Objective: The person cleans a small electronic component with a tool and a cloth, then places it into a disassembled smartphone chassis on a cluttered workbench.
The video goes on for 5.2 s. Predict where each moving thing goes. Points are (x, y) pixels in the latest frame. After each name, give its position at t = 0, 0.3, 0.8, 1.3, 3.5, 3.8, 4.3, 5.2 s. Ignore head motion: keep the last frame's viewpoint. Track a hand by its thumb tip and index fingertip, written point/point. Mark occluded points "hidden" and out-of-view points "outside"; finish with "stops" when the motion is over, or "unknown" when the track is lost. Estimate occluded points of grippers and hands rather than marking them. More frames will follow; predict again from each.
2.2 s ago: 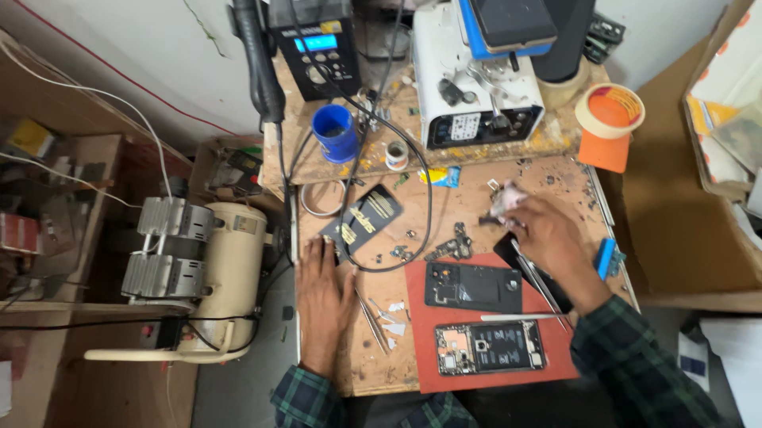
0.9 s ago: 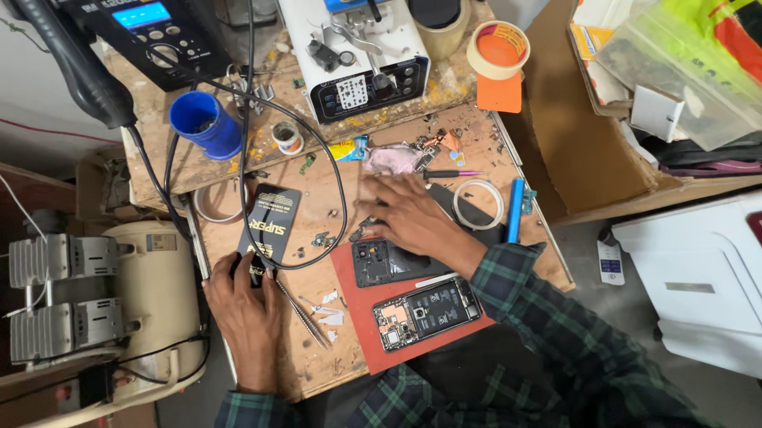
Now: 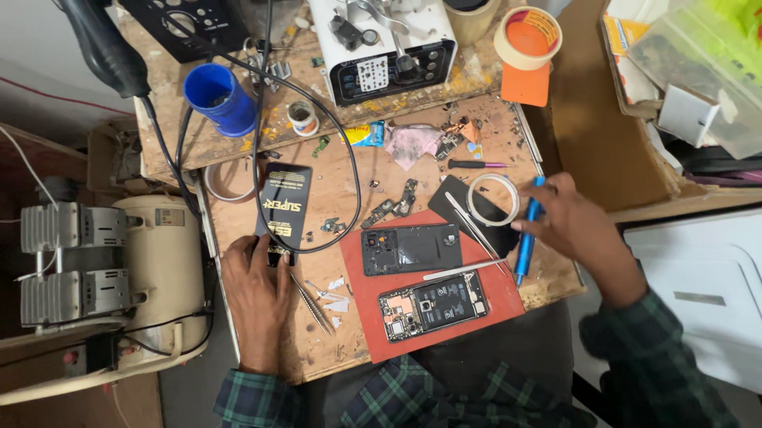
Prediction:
black SUPER ESD screen protector: (283, 210) (296, 209) (316, 213) stops
blue pen-shaped tool: (529, 229) (526, 218) (521, 194) (528, 197) (526, 223) stops
large clear plastic sheet: hidden hidden hidden hidden hidden (357, 316) (237, 360) (306, 356)
left hand: (285, 257)/(264, 236) (290, 260)/(272, 235) (295, 271)/(289, 249) (267, 255)/(241, 222) (268, 355)/(250, 338) (355, 346)/(345, 313) (230, 368)/(224, 360) (276, 363)/(275, 354)
right hand: (516, 224)/(523, 191) (492, 250)/(501, 196) (493, 226)/(500, 205) (499, 219)/(506, 197) (559, 129)/(553, 118) (425, 350)/(417, 347) (391, 333)/(387, 323) (353, 317)/(338, 301)

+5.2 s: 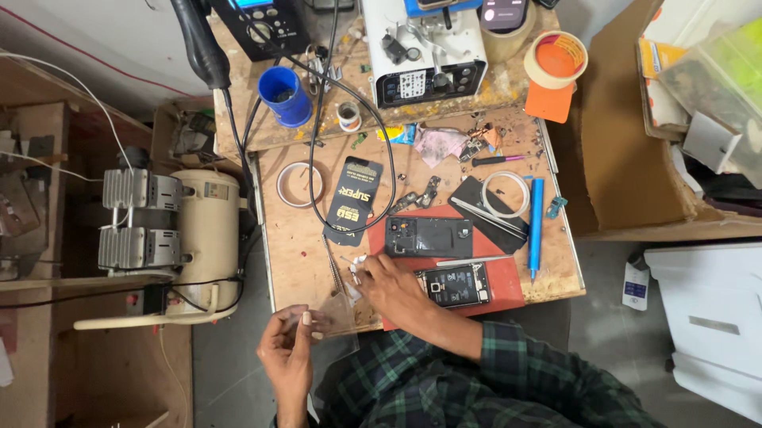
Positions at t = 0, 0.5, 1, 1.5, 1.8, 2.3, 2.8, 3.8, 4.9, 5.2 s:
large clear plastic sheet: (331, 315) (331, 319) (341, 317) (339, 318) (336, 316) (334, 318) (337, 317) (309, 325) (382, 370) (397, 383)
small metal blade: (349, 262) (348, 277) (348, 278) (350, 274) (350, 272) (352, 268) (352, 268) (352, 268) (365, 271) hidden
left hand: (307, 316)/(306, 310) (300, 321)/(300, 316) (312, 314)/(314, 313) (315, 316)/(316, 315) (312, 317)/(314, 316) (310, 318)/(312, 318) (313, 316)/(315, 316) (274, 324)/(276, 322) (351, 316)/(356, 309) (364, 321)/(369, 330)
right hand: (372, 289)/(361, 274) (366, 288)/(363, 285) (352, 282)/(359, 276) (356, 282)/(352, 279) (363, 277)/(358, 274) (418, 200)/(419, 192) (498, 44)/(507, 22) (404, 232)/(404, 222) (379, 292)/(371, 284) (384, 314)/(379, 309)

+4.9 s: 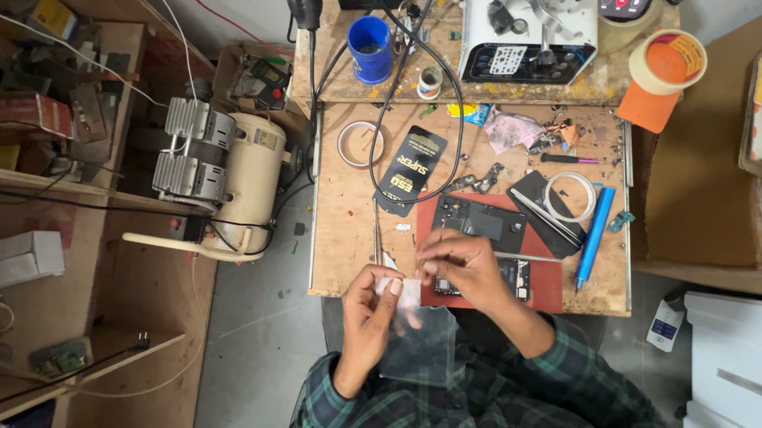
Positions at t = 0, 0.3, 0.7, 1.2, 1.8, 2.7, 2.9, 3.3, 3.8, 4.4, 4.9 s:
large clear plastic sheet: (417, 339) (429, 355) (437, 363) (438, 366) (442, 362) (452, 367) (452, 369) (451, 368) (453, 370) (452, 373) (450, 364)
left hand: (396, 281)/(401, 276) (408, 288)/(409, 299) (422, 298)/(421, 307) (426, 301)/(426, 313) (424, 296)/(422, 310) (435, 299)/(430, 312) (437, 301)/(433, 314) (438, 302)/(433, 315) (437, 300)/(432, 315) (444, 302)/(438, 316) (440, 296)/(440, 302)
right hand: (426, 265)/(419, 255) (426, 287)/(422, 282) (435, 300)/(432, 296) (440, 300)/(442, 305) (451, 300)/(455, 305) (446, 309)/(445, 308) (449, 307)/(448, 308) (452, 309)/(452, 311) (451, 317)/(450, 317) (453, 332)/(454, 331) (479, 298)/(478, 299)

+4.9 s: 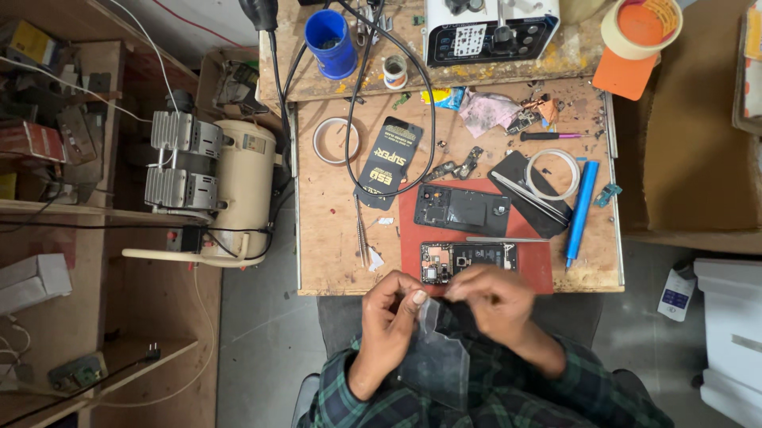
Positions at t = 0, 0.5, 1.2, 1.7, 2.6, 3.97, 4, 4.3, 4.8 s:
large clear plastic sheet: (433, 354) (444, 315) (441, 302) (437, 302) (446, 293) (389, 169) stops
small clear film piece: hidden hidden hidden hidden (411, 290) (336, 275) (336, 273) (366, 268) (408, 273)
small metal blade: hidden (452, 276) (425, 284) (422, 284) hidden hidden hidden hidden (526, 215)
left hand: (420, 287)/(421, 293) (410, 288)/(414, 270) (417, 292)/(419, 291) (415, 287)/(413, 292) (406, 281)/(405, 285) (329, 268)/(327, 256) (331, 268)/(328, 254) (358, 266)/(354, 253) (399, 267)/(405, 262)
right hand: (459, 286)/(459, 287) (470, 281)/(468, 268) (434, 297)/(433, 282) (429, 300)/(431, 288) (448, 293)/(450, 291) (403, 161)/(409, 121) (408, 162)/(410, 124) (456, 184)/(450, 167) (514, 219)/(512, 203)

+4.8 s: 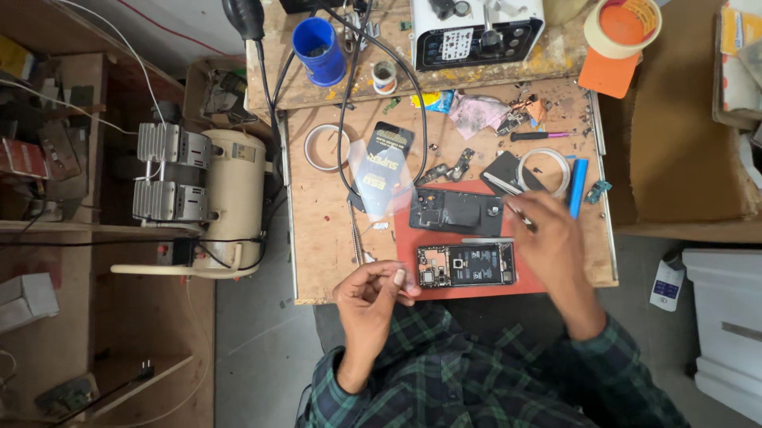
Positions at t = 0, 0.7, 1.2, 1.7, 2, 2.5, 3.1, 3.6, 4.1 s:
small clear film piece: (406, 278) (423, 285) stops
left hand: (397, 273)/(402, 267) (417, 285)/(421, 275) (419, 286)/(421, 276) (420, 283)/(414, 265) (423, 285)/(419, 267) (413, 286)/(406, 267) (414, 291)/(406, 275) (415, 290)/(408, 274) (427, 287)/(416, 272)
right hand: (508, 220)/(506, 203) (434, 277)/(434, 266) (432, 281)/(435, 272) (435, 281)/(428, 275) (435, 282)/(428, 279) (443, 277)/(434, 263) (448, 285)/(435, 282) stops

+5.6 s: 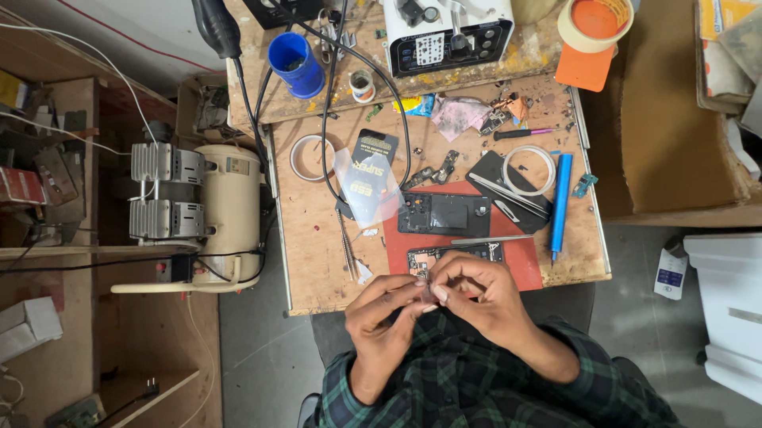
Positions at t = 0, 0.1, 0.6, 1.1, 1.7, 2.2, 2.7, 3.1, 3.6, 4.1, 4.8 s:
small clear film piece: (426, 294) (427, 294) (396, 294) (390, 294) (386, 297) (394, 301) (404, 307) (408, 311) (410, 312) (413, 309) (432, 324)
long slim silver tool: (491, 239) (491, 239) (491, 239) (491, 239) (491, 239) (490, 238) (547, 245) (483, 286) (467, 330) (459, 320) (466, 300)
left hand: (426, 301)/(419, 283) (426, 300)/(418, 282) (393, 299)/(395, 277) (386, 299)/(389, 281) (384, 301)/(387, 284) (388, 306)/(393, 283) (399, 315)/(401, 294) (406, 320)/(401, 298) (408, 320)/(405, 297) (411, 317)/(413, 295) (424, 326)/(437, 325)
right hand: (440, 289)/(437, 291) (443, 285)/(440, 288) (534, 212)/(532, 200) (545, 216)/(545, 209) (555, 200)/(549, 193) (523, 241)/(522, 233) (566, 228)/(563, 228) (487, 293)/(477, 270) (434, 321)/(437, 303) (439, 310)/(436, 301) (442, 309)/(443, 307)

